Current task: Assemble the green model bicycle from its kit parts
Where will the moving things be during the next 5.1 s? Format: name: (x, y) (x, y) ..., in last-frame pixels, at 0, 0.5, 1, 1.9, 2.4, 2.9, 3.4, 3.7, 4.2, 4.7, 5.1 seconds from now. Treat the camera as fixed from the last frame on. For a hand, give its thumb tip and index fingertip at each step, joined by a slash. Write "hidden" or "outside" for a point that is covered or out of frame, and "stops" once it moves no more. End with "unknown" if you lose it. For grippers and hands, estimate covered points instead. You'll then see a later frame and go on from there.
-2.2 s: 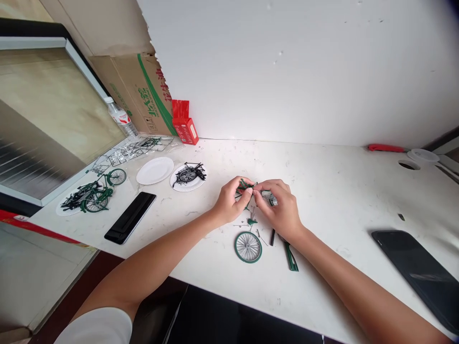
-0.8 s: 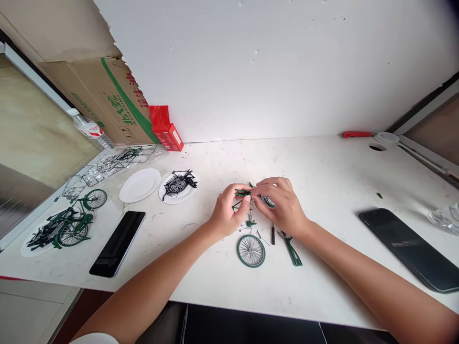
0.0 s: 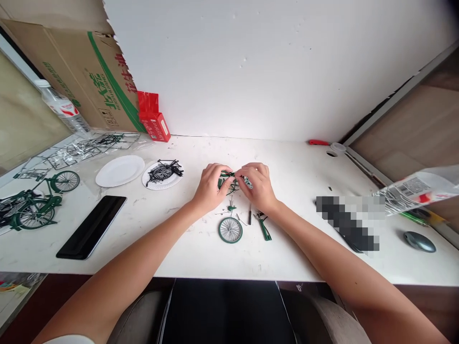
small green bicycle part: (229, 175) (231, 177) (230, 175) (230, 175) (228, 173) (225, 206) (220, 213) (219, 211) (216, 207) (214, 206) (212, 201)
left hand: (231, 178)/(231, 174) (232, 178)/(234, 175) (231, 178)/(233, 174) (231, 178)/(232, 173) (235, 179)/(231, 174) (232, 213)/(227, 203) (226, 214)/(220, 204) (222, 207)/(214, 198) (216, 205)/(213, 198) (216, 203)/(212, 198) (209, 201)/(204, 196)
right hand: (239, 177)/(235, 179) (239, 178)/(235, 178) (240, 178)/(236, 179) (238, 177)/(234, 178) (238, 176)/(235, 177) (237, 207)/(235, 206) (238, 208)/(236, 206) (235, 214)/(233, 214) (228, 217)/(226, 216) (225, 220)/(221, 222) (227, 216)/(223, 217)

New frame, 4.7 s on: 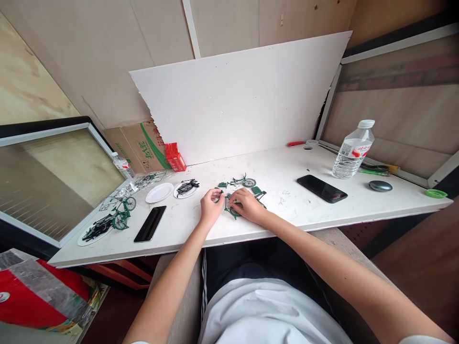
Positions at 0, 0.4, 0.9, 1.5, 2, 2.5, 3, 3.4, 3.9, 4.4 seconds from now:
left hand: (224, 194)/(222, 192) (218, 189)/(215, 188) (228, 195)/(229, 191) (230, 198)/(233, 192) stops
right hand: (233, 204)/(230, 205) (234, 201)/(232, 203) (234, 194)/(233, 195) stops

